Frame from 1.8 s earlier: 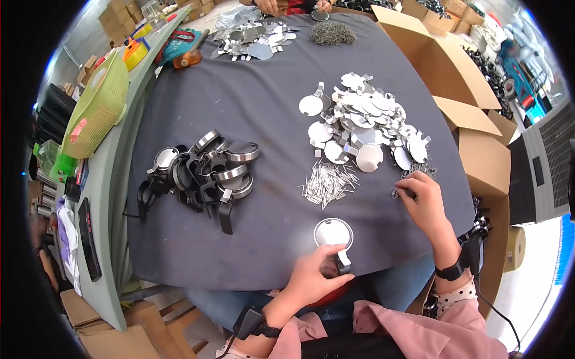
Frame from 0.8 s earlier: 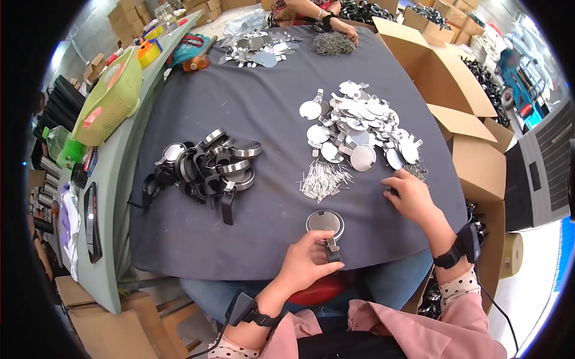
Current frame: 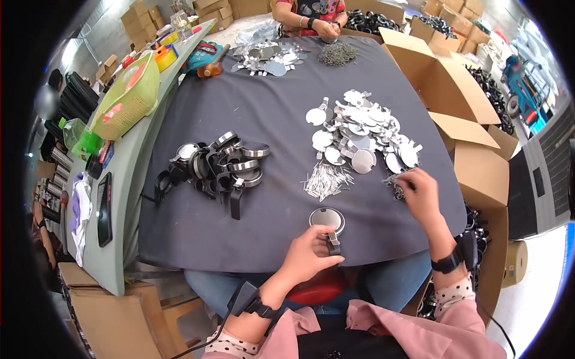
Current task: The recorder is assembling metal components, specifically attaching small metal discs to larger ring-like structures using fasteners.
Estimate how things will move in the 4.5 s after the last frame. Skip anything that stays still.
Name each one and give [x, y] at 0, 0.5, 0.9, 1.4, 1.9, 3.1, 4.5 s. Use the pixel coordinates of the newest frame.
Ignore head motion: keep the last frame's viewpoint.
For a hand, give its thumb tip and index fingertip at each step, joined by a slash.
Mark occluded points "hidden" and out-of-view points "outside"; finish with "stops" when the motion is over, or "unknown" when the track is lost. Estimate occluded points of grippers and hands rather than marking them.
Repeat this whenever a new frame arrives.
black-handled ring with metal lid: [328, 225] [327, 225] [327, 225] [327, 226] [325, 226] [334, 244] [328, 244]
small black hand tool: [411, 186] [401, 191] [405, 192] [410, 194] [417, 195] [366, 237] [348, 243]
right hand: [400, 182]/[401, 178] [395, 187]/[394, 182] [380, 182]/[378, 180] [402, 173]/[404, 172] [408, 179]/[410, 178] [350, 243]/[350, 234] [341, 259]/[343, 246]

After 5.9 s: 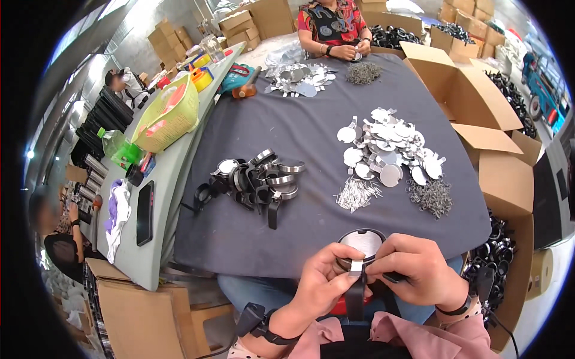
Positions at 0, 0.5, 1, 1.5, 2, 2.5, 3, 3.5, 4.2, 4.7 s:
black-handled ring with metal lid: [360, 254] [356, 249] [351, 253] [350, 253] [351, 252] [355, 254] [360, 256] [365, 265] [383, 251] [405, 238]
small black hand tool: [395, 276] [397, 263] [378, 268] [385, 262] [387, 263] [384, 278] [388, 276] [394, 276] hidden hidden
left hand: [350, 275]/[358, 254] [351, 266]/[357, 247] [351, 264]/[358, 248] [352, 265]/[359, 251] [355, 267]/[363, 251] [352, 271]/[363, 254] [358, 274]/[369, 258] [355, 277]/[367, 262] [372, 268]/[385, 256] [399, 259]/[413, 244]
right hand: [382, 277]/[371, 270] [370, 267]/[376, 260] [367, 270]/[354, 260] [364, 272]/[357, 261] [371, 265]/[368, 260] [369, 277]/[366, 270] [370, 275]/[374, 272] [376, 280]/[374, 273] [393, 270]/[386, 261] [409, 262]/[403, 252]

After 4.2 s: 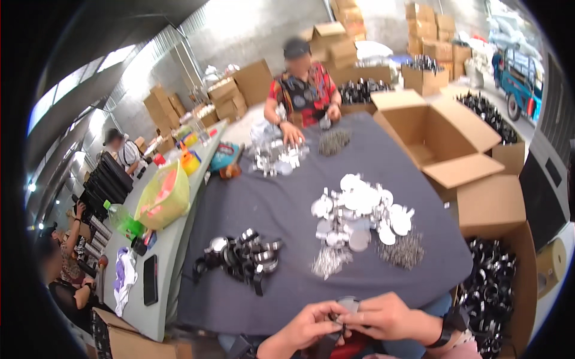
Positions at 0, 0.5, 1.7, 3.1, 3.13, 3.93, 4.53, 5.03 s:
black-handled ring with metal lid: [344, 311] [354, 301] [347, 322] [342, 322] [342, 322] [341, 322] [341, 318] [335, 316]
small black hand tool: hidden hidden [381, 342] [374, 328] [374, 328] [375, 329] [372, 338] [375, 331]
left hand: [337, 326]/[350, 315] [351, 319]/[365, 305] [342, 352]/[360, 322] [338, 334]/[357, 319] [338, 335]/[357, 320] [339, 333]/[358, 320] [338, 331]/[355, 312] [328, 330]/[345, 311]
right hand: [354, 326]/[342, 321] [362, 320]/[351, 314] [359, 345]/[350, 335] [356, 334]/[340, 327] [356, 335]/[340, 327] [357, 334]/[342, 325] [356, 331]/[348, 326] [355, 328]/[351, 326]

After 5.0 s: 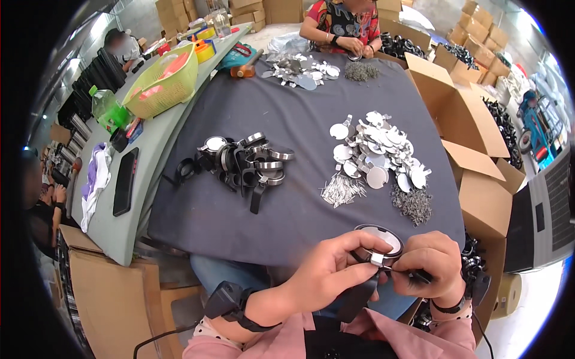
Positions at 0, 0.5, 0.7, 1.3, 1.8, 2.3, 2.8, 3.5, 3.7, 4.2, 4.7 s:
black-handled ring with metal lid: [376, 251] [376, 250] [375, 248] [372, 248] [373, 246] [376, 245] [378, 241] [351, 253] [342, 244] [338, 242] [337, 238]
small black hand tool: [420, 276] [425, 274] [424, 274] [416, 276] [418, 264] [414, 264] [415, 253] [379, 245] [372, 243] [358, 240] hidden
left hand: [370, 268]/[388, 248] [372, 265]/[390, 248] [373, 263]/[387, 249] [372, 268]/[387, 252] [353, 271]/[385, 245] [365, 264]/[385, 247] [374, 272]/[389, 244] [355, 268]/[344, 251] [345, 258]/[330, 251] [334, 249]/[323, 241] [337, 249]/[327, 243]
right hand: [393, 270]/[397, 266] [395, 272]/[400, 266] [393, 270]/[398, 267] [385, 267]/[387, 264] [383, 267]/[390, 257] [384, 266]/[389, 256] [388, 261]/[389, 245] [363, 259]/[355, 244] [349, 255]/[344, 240] [350, 249]/[353, 229] [345, 252]/[356, 246]

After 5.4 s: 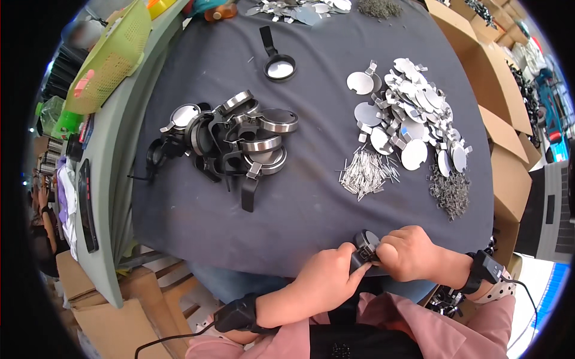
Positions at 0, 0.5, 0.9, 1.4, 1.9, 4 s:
black-handled ring with metal lid: [365, 248] [368, 243] [359, 249] [281, 194] [237, 142] [239, 146]
left hand: [367, 267]/[350, 258] [372, 263]/[351, 261] [364, 254]/[343, 246] [283, 204]/[264, 204] [239, 153]/[224, 161] [302, 216]/[298, 210]
right hand: [377, 261]/[391, 256] [381, 256]/[393, 253] [364, 255]/[377, 248] [404, 243]/[408, 235] [421, 236]/[424, 232] [450, 270]/[452, 271]

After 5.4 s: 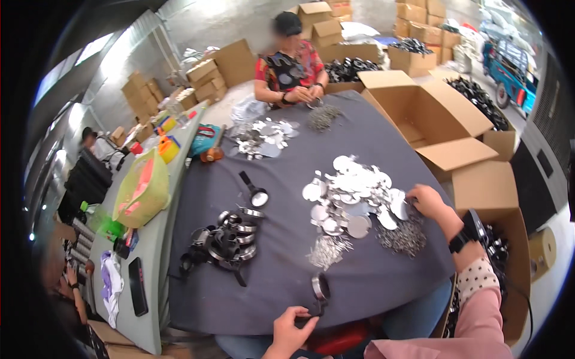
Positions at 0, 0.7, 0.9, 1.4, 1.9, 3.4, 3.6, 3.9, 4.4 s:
black-handled steel ring: [320, 290] [314, 275] [316, 269] [304, 287] [320, 277] [323, 297] [327, 296] [332, 298] [325, 300]
metal disc with tab: [400, 208] [396, 206] [398, 210] [397, 211] [374, 238] [323, 289] [327, 290] [331, 293] [324, 296]
small black hand tool: hidden hidden [418, 211] [407, 230] [399, 245] hidden hidden hidden hidden
left hand: [316, 318]/[304, 310] [328, 303]/[331, 284] [326, 296]/[327, 279] [319, 302]/[308, 288] [346, 306]/[330, 286] [359, 327]/[337, 297] [361, 328]/[344, 302] [363, 329]/[344, 303] [343, 325]/[331, 302]
right hand: [414, 203]/[408, 199] [418, 211]/[419, 211] [408, 214]/[414, 211] [393, 231]/[398, 230] [370, 253]/[374, 247] [356, 320]/[347, 315] [354, 317]/[349, 318] [358, 320]/[350, 316] [360, 284]/[360, 276]

